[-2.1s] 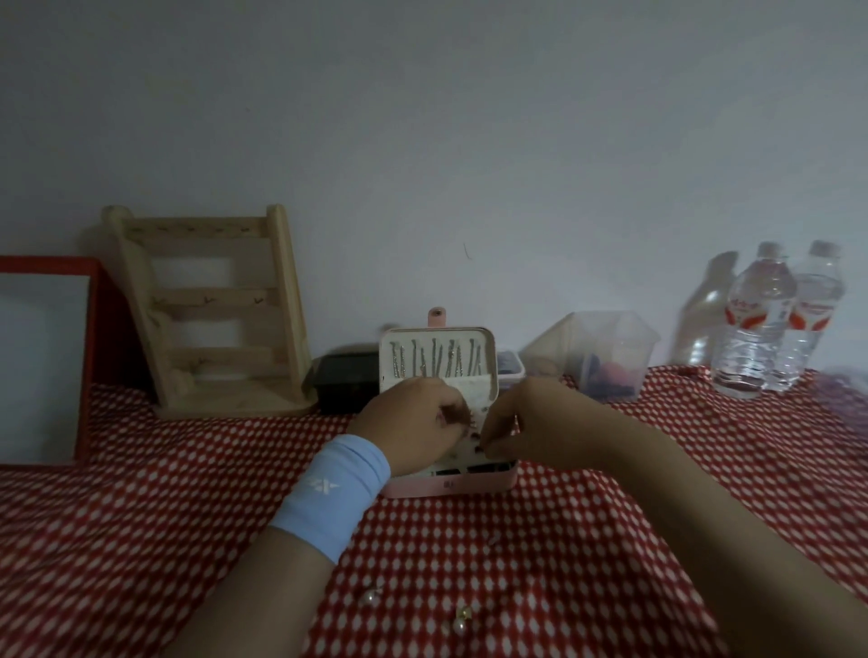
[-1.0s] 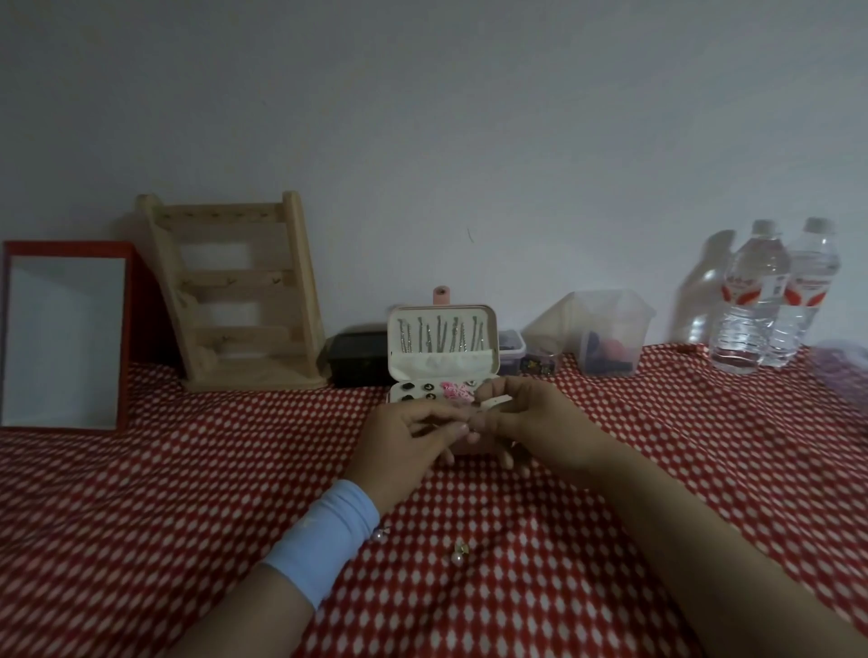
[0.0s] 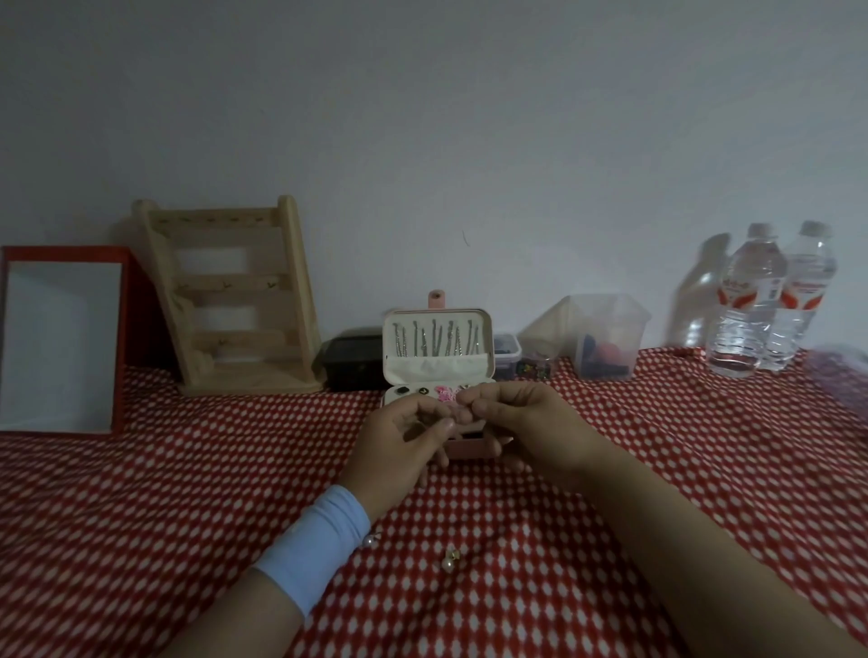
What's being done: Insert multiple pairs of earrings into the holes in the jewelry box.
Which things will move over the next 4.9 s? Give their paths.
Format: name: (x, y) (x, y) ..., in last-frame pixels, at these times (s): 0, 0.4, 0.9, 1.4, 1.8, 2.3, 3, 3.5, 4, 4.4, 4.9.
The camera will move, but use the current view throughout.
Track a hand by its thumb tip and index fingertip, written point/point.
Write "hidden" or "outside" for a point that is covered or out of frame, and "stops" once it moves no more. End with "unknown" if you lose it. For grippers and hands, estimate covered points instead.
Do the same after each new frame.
small stud earring: (454, 410) (457, 417) (486, 379) (480, 388) (476, 389) hidden hidden hidden hidden hidden hidden
pearl earring: (372, 540) (372, 540) (372, 540) (372, 540) (372, 540) (372, 540) (400, 467) (419, 418) (435, 402) (468, 362) (483, 390)
left hand: (448, 423)/(456, 420) (453, 421)/(459, 421) (467, 384)/(476, 382) (469, 388)/(480, 391) (466, 389)/(476, 387) (453, 399)/(456, 400) (377, 539)/(365, 530) (409, 431)/(420, 431) (430, 400)/(435, 407) (461, 365)/(466, 367) (474, 390)/(481, 388)
right hand: (474, 404)/(457, 408) (468, 424)/(459, 419) (500, 381)/(495, 377) (490, 386)/(480, 384) (484, 386)/(478, 386) (460, 410)/(458, 408) (374, 523)/(362, 516) (424, 421)/(420, 423) (446, 402)/(432, 406) (475, 365)/(468, 364) (499, 395)/(485, 387)

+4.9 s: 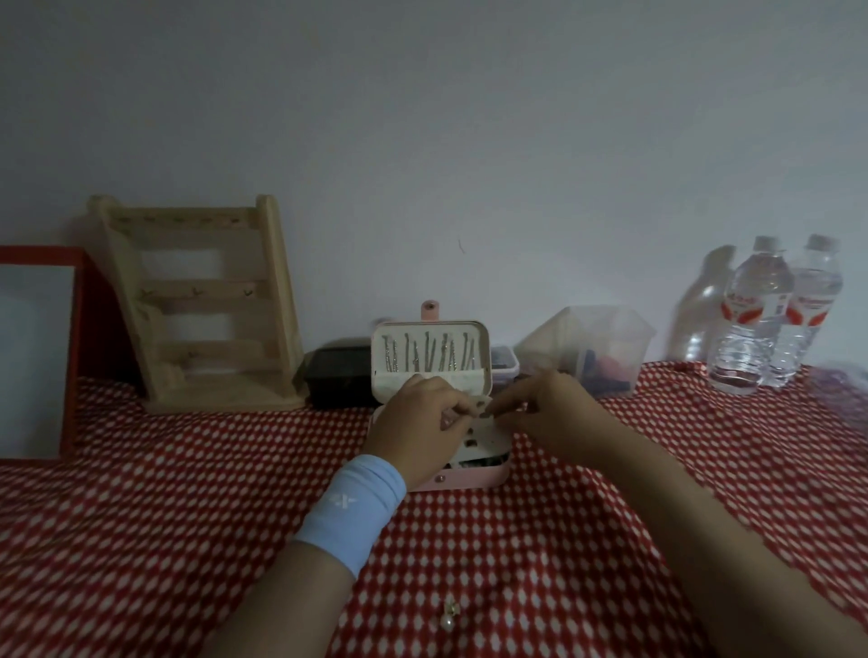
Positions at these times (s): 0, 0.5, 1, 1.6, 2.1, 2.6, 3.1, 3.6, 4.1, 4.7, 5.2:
pearl earring: (449, 615) (449, 615) (449, 615) (449, 615) (440, 588) (432, 563) (445, 498) (470, 400) (482, 386) (482, 392) (488, 406)
left hand: (472, 412)/(480, 410) (472, 423)/(481, 418) (470, 419)/(478, 410) (459, 586)/(454, 576) (454, 594)/(442, 593) (431, 579)/(436, 543) (434, 490)/(451, 476) (465, 404)/(470, 404) (474, 389)/(478, 386) (473, 388)/(481, 388) (483, 401)/(484, 404)
right hand: (499, 417)/(483, 408) (489, 422)/(474, 415) (488, 418)/(472, 401) (456, 583)/(446, 568) (450, 595)/(439, 583) (440, 554)/(433, 551) (451, 488)/(455, 463) (475, 386)/(464, 399) (488, 388)/(474, 401) (486, 385)/(473, 393) (496, 402)/(485, 405)

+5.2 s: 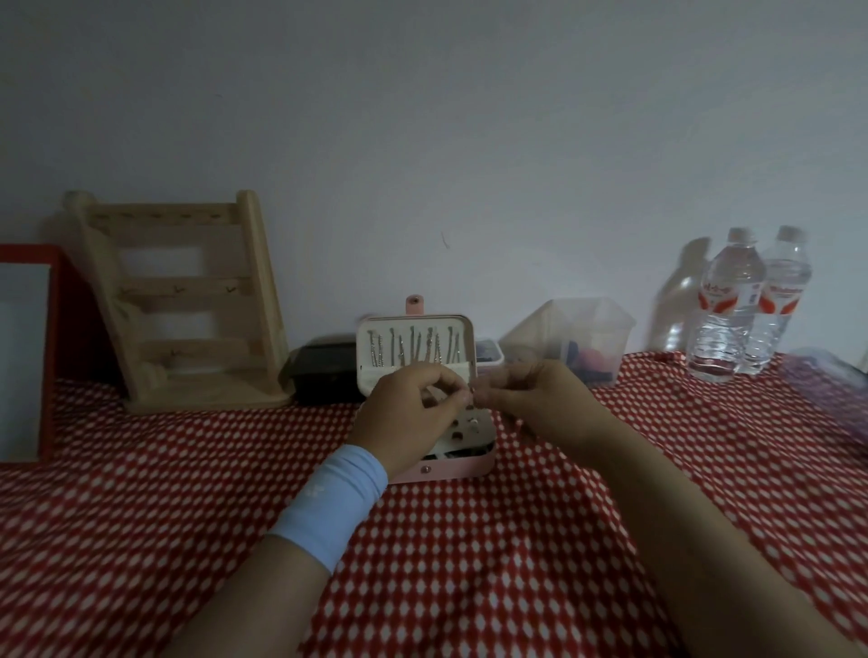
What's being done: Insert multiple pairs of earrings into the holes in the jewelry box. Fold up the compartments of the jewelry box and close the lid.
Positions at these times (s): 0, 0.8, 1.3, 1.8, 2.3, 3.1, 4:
pearl earring: (472, 396) (469, 422) hidden hidden hidden hidden hidden
left hand: (467, 392)/(468, 394) (455, 420)/(473, 414) (440, 403)/(452, 391) (408, 454)/(387, 394) (406, 449)/(381, 394) (406, 451)/(384, 390) (397, 444)/(378, 398)
right hand: (480, 393)/(469, 396) (475, 422)/(468, 426) (492, 398)/(478, 397) (488, 412)/(479, 407) (477, 441)/(479, 430) (469, 437)/(485, 444) (478, 424)/(470, 421)

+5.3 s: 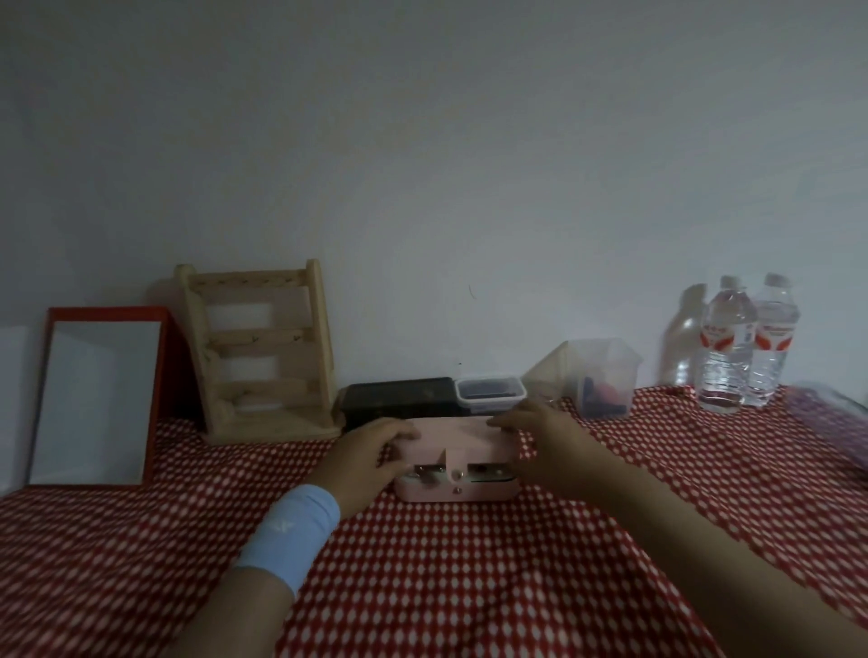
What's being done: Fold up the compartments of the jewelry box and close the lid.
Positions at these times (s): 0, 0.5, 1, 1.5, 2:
pink jewelry box: (457, 459) (451, 459) (452, 459) (453, 461) (451, 442)
left hand: (409, 460)/(422, 430) (440, 480)/(445, 448) (438, 475)/(444, 450) (440, 463)/(441, 455) (411, 433)/(416, 419)
right hand: (504, 458)/(487, 420) (450, 483)/(439, 432) (445, 487)/(435, 430) (439, 493)/(437, 427) (496, 436)/(487, 429)

